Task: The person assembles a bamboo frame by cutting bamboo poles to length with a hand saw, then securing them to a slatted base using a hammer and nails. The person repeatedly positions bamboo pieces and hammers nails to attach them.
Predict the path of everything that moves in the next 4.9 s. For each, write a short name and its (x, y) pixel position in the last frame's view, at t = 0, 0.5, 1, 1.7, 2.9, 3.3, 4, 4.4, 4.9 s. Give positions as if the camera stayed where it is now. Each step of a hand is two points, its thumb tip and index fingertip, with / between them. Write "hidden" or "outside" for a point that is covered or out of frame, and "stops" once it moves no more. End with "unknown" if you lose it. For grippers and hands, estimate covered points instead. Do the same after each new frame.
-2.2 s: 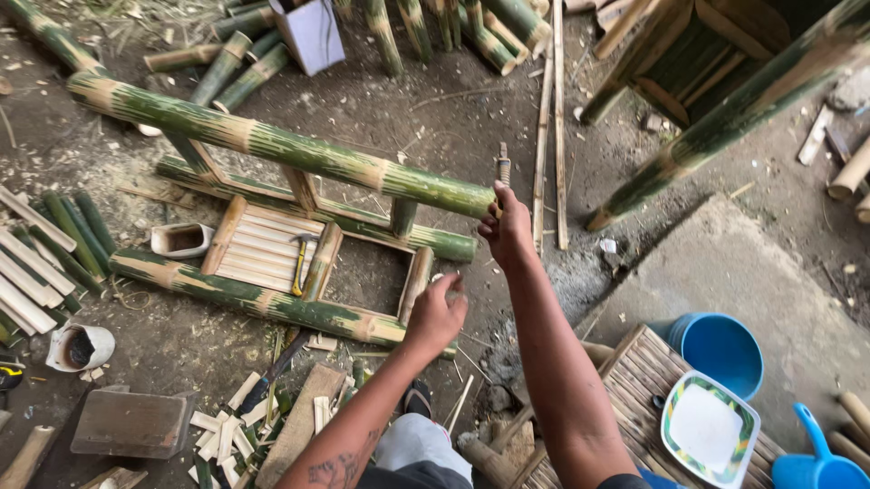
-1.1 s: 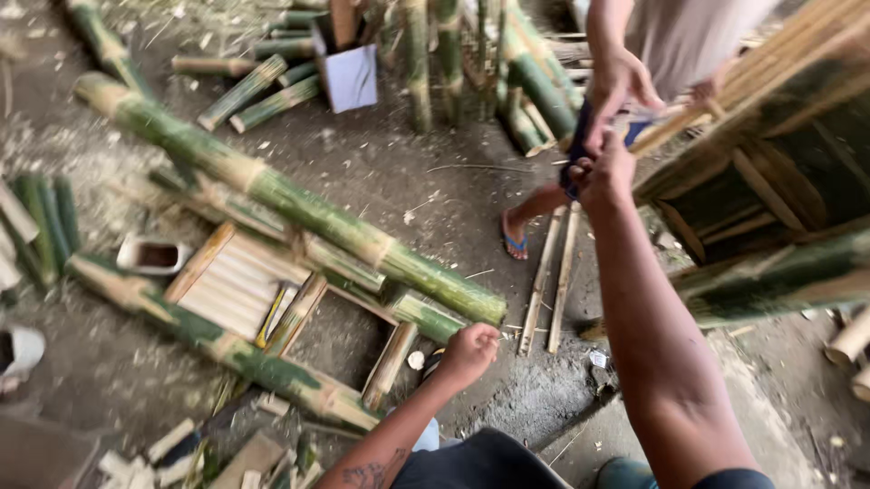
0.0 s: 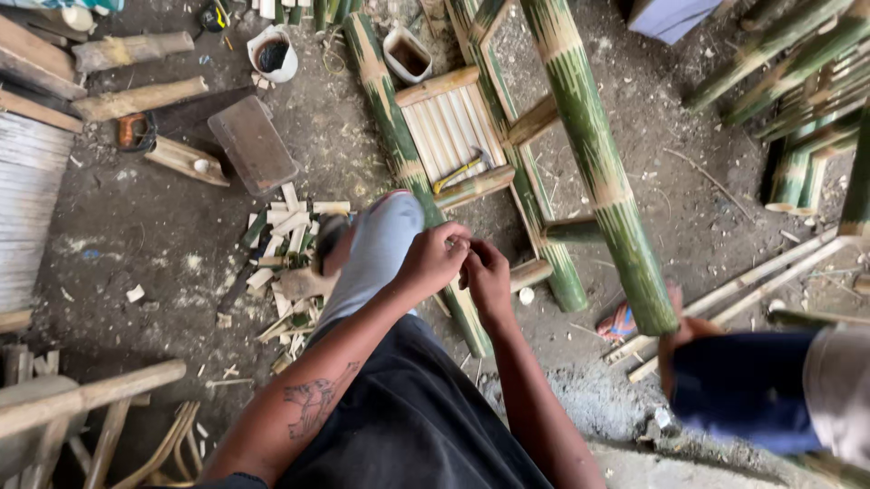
claw hammer with yellow and black handle: (459, 170) (459, 170) (459, 170) (459, 170) (557, 207) (541, 252) stops
green bamboo slat: hidden hidden hidden outside (542, 186) (534, 210) (549, 208) stops
left hand: (464, 246)/(466, 238) (416, 82)/(419, 85) (398, 21)/(399, 22) (433, 34)/(439, 32) (543, 184)/(543, 187) (542, 208)/(541, 210) (545, 209)/(552, 203) (521, 214)/(534, 224) (520, 215)/(534, 225)
right hand: (466, 250)/(457, 244) (428, 72)/(424, 74) (409, 9)/(407, 11) (462, 25)/(465, 20) (541, 205)/(549, 214) (539, 243)/(538, 252) (514, 217)/(521, 226) (513, 222)/(517, 231) (510, 223)/(515, 232)

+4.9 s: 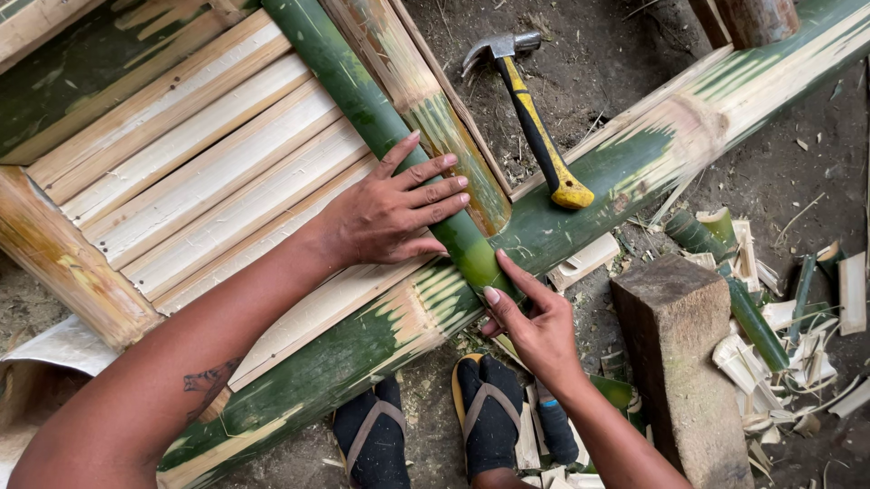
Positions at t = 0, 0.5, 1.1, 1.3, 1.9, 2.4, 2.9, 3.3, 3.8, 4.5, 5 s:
green bamboo slat: (387, 136) (397, 182) (543, 239) (541, 281) (585, 332) (600, 337) (569, 345) (565, 345) (568, 354) (576, 350) (549, 336)
machete with dark blade and blue-banded handle: (551, 410) (551, 410) (552, 419) (658, 406) (731, 377) (737, 382) (732, 387) (729, 379) (739, 392) (732, 384) (722, 355)
left hand: (443, 255)/(465, 201) (519, 329)/(508, 263) (621, 339)/(559, 321) (606, 358)/(564, 350) (651, 386)/(607, 380) (659, 405)/(614, 381) (575, 409)/(578, 395) (575, 407)/(578, 394) (590, 418)/(595, 402) (588, 412)/(597, 399) (578, 384)/(578, 375)
right hand: (489, 297)/(496, 254) (603, 357)/(594, 314) (553, 480)/(562, 454) (608, 476)/(605, 460) (651, 446)/(674, 432) (651, 448)/(672, 439) (650, 449)/(666, 447) (650, 445)/(668, 444) (665, 451)/(685, 445) (647, 448)/(665, 444) (635, 411)/(651, 408)

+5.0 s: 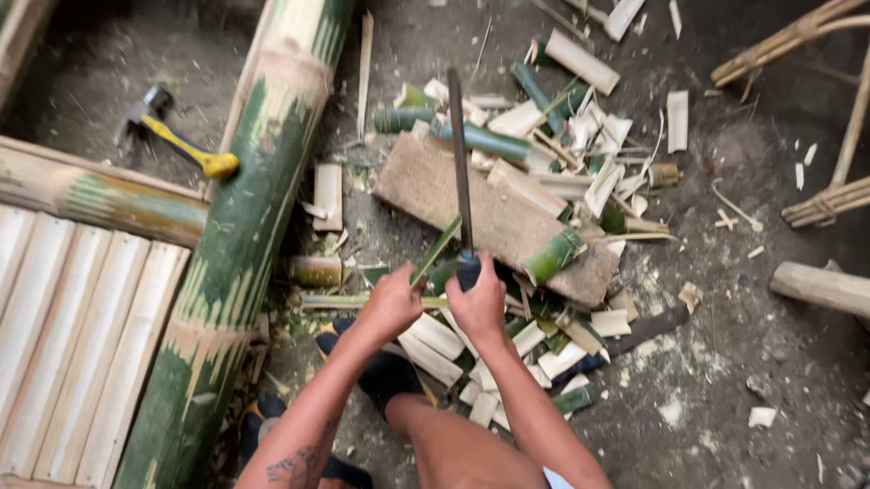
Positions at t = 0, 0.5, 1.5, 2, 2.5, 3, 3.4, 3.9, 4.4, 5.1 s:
claw hammer with yellow and black handle: (178, 141) (178, 141) (178, 141) (51, 124) outside outside outside outside outside (4, 188)
green bamboo slat: (423, 266) (269, 321) (52, 227) (64, 231) (64, 231) (64, 231) (64, 231) (64, 231) (64, 231) (91, 259)
machete with dark blade and blue-banded handle: (462, 174) (404, 182) (369, 175) (369, 175) hidden hidden hidden hidden hidden hidden
left hand: (418, 285)/(418, 278) (275, 270)/(267, 286) (73, 240)/outside (8, 306)/outside outside outside outside outside outside outside
right hand: (450, 268)/(466, 255) (357, 275)/(361, 252) (126, 260)/(104, 239) (74, 200)/(71, 167) outside outside outside outside outside outside/(21, 188)

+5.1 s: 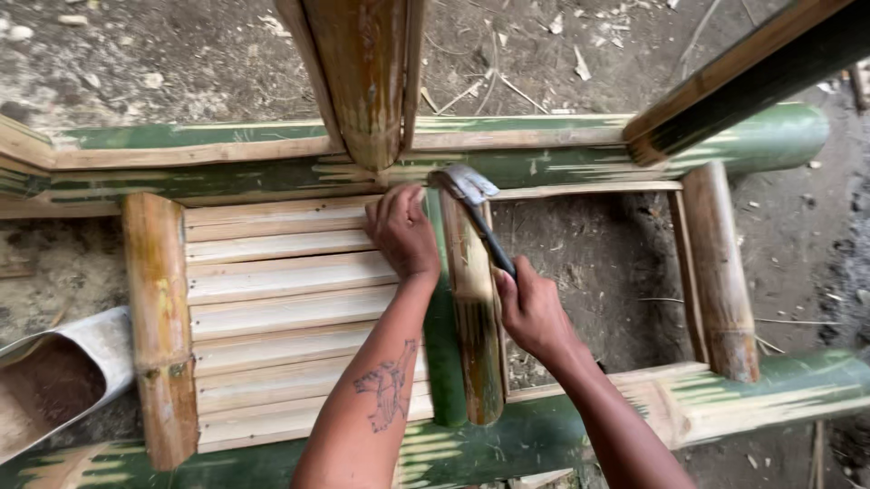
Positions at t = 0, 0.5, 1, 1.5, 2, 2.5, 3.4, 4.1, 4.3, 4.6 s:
claw hammer with yellow and black handle: (487, 234) (475, 237) (494, 244) (498, 246) (493, 201) (496, 202) (501, 290) (501, 247) (492, 270) (495, 265)
left hand: (416, 190)/(419, 182) (416, 197)/(421, 189) (429, 195)/(420, 181) (446, 228)/(412, 206) (444, 231)/(413, 210) (444, 231)/(412, 210) (446, 231)/(413, 208) (452, 239)/(413, 211) (447, 227)/(411, 205) (451, 234)/(411, 206)
right hand: (502, 266)/(509, 278) (492, 276)/(504, 279) (507, 289)/(516, 296) (510, 290)/(523, 299) (515, 243)/(519, 268) (523, 236)/(537, 265) (520, 293)/(528, 277) (519, 254)/(536, 251) (513, 258)/(528, 249) (516, 248)/(530, 244)

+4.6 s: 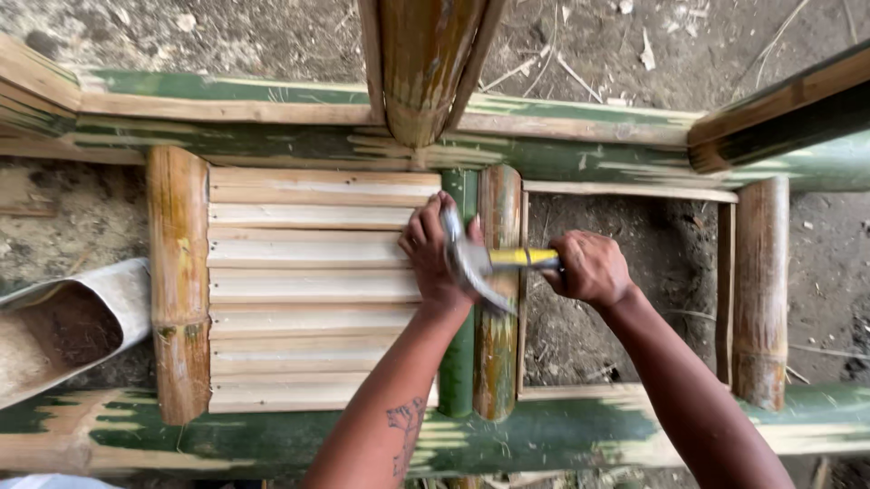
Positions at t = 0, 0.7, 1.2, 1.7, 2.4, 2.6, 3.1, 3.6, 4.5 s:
claw hammer with yellow and black handle: (517, 258) (535, 215) (222, 396) outside outside outside outside outside outside
green bamboo slat: (461, 310) (462, 294) (451, 278) (451, 278) (451, 278) (451, 278) (461, 245) (464, 256) (466, 257)
left hand: (477, 221)/(440, 186) (475, 208)/(441, 177) (187, 293)/(195, 282) (112, 307)/(120, 294) (122, 318)/(126, 327) (335, 362)/(343, 354) (465, 400)/(465, 404) (468, 403)/(465, 402) (468, 415)/(490, 367)
right hand: (541, 244)/(556, 241) (545, 255)/(554, 260) (296, 405)/(297, 417) (67, 456)/(99, 465) outside outside outside outside outside

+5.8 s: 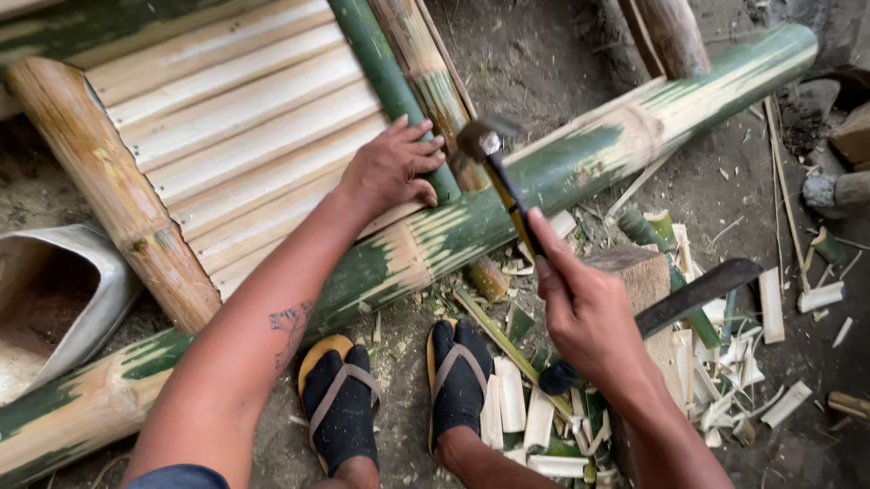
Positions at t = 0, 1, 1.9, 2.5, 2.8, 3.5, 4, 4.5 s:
claw hammer with yellow and black handle: (513, 201) (509, 214) (409, 234) (373, 330) stops
green bamboo slat: (390, 84) (385, 72) (406, 96) stops
green bamboo slat: hidden hidden hidden outside outside outside (372, 153) (391, 116)
left hand: (434, 203)/(441, 161) (429, 190)/(441, 156) (319, 219)/(330, 204) outside outside (14, 482)/outside (377, 286)/(367, 283) (405, 127)/(350, 103)
right hand: (539, 266)/(533, 208) (534, 267)/(527, 212) (447, 309)/(442, 269) outside outside (304, 389)/(239, 337) (407, 232)/(439, 173) (429, 248)/(440, 198)

